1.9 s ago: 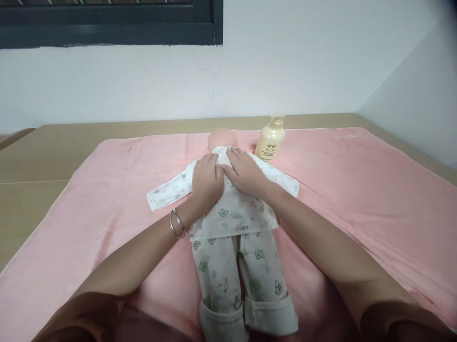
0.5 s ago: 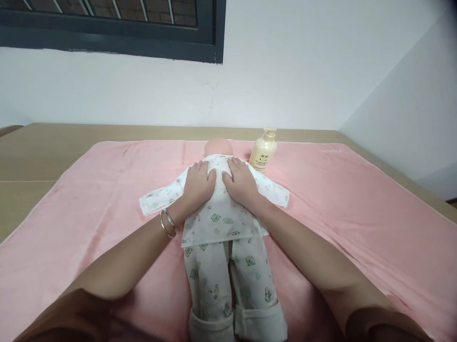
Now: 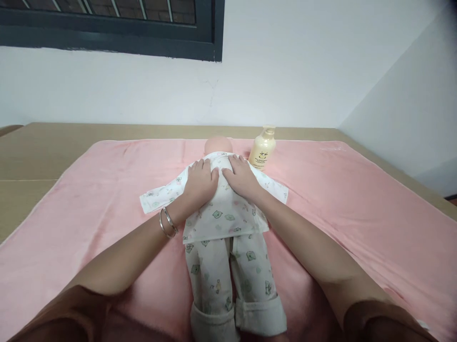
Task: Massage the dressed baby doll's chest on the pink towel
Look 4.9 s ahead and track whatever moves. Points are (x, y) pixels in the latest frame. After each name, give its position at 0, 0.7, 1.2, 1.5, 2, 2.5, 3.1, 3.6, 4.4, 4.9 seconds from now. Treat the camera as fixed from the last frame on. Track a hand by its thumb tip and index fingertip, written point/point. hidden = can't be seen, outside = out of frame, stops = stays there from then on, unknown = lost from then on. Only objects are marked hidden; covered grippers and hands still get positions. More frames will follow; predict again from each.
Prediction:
left hand: (216, 171)/(212, 164) (217, 174)/(218, 163) (213, 170)/(218, 168) (212, 169)/(215, 163) (219, 174)/(218, 164) (216, 176)/(213, 166) (216, 173)/(215, 164) (213, 168)/(213, 160) (215, 168)/(216, 160) (220, 147)/(221, 134)
right hand: (225, 167)/(227, 158) (225, 169)/(224, 166) (222, 168)/(225, 162) (220, 171)/(223, 158) (222, 166)/(223, 157) (223, 169)/(225, 162) (223, 168)/(225, 157) (220, 168)/(219, 156) (229, 163)/(221, 151) (278, 117)/(266, 106)

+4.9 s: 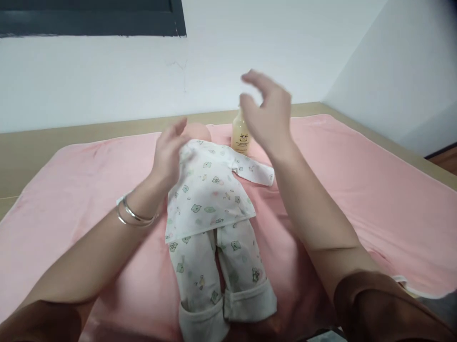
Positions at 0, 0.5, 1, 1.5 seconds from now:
left hand: (187, 134)/(189, 120) (207, 75)/(231, 86) (214, 94)/(227, 98) (159, 108)/(178, 103)
right hand: (245, 90)/(233, 79) (224, 107)/(222, 102) (226, 110)/(225, 112) (229, 118)/(226, 114)

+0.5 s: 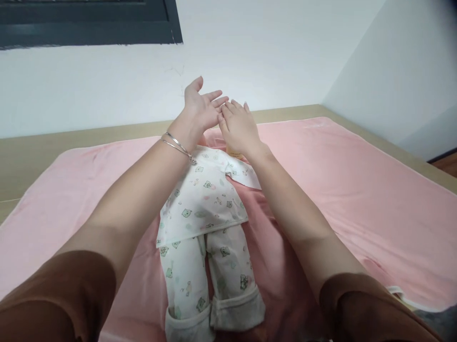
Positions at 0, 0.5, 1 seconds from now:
left hand: (201, 82)/(224, 93) (207, 101)/(221, 104) (148, 118)/(170, 111)
right hand: (217, 114)/(216, 108) (219, 116)/(219, 118) (223, 124)/(220, 119)

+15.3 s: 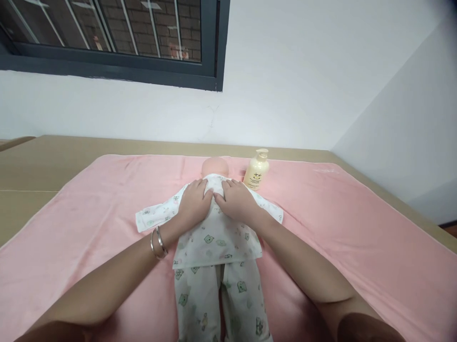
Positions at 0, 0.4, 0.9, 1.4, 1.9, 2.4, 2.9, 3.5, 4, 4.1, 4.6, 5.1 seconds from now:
left hand: (210, 190)/(210, 184) (211, 189)/(210, 182) (212, 189)/(211, 183) (210, 188)/(207, 179) (212, 190)/(213, 184) (214, 192)/(212, 187) (213, 192)/(212, 189) (209, 187)/(209, 182) (209, 186)/(208, 180) (209, 186)/(208, 182) (202, 188)/(202, 177) (204, 189)/(208, 182)
right hand: (217, 192)/(221, 186) (219, 186)/(222, 179) (217, 185)/(222, 176) (216, 189)/(219, 182) (219, 187)/(221, 181) (219, 186)/(225, 179) (219, 187)/(223, 184) (215, 190)/(219, 187) (218, 183)/(222, 184) (218, 184)/(221, 187) (214, 191)/(212, 180) (217, 190)/(213, 178)

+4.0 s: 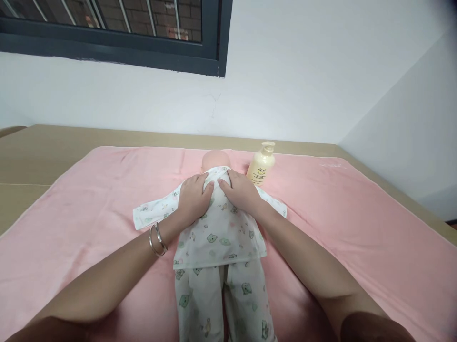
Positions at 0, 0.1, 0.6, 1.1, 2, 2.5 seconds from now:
left hand: (210, 182)/(209, 175) (211, 182)/(209, 176) (203, 184)/(203, 172) (206, 185)/(209, 177) (206, 165)/(210, 164) (242, 129)/(252, 136)
right hand: (221, 178)/(224, 179) (221, 179)/(223, 182) (216, 187)/(214, 175) (219, 186)/(215, 173) (222, 217)/(211, 195) (271, 152)/(273, 136)

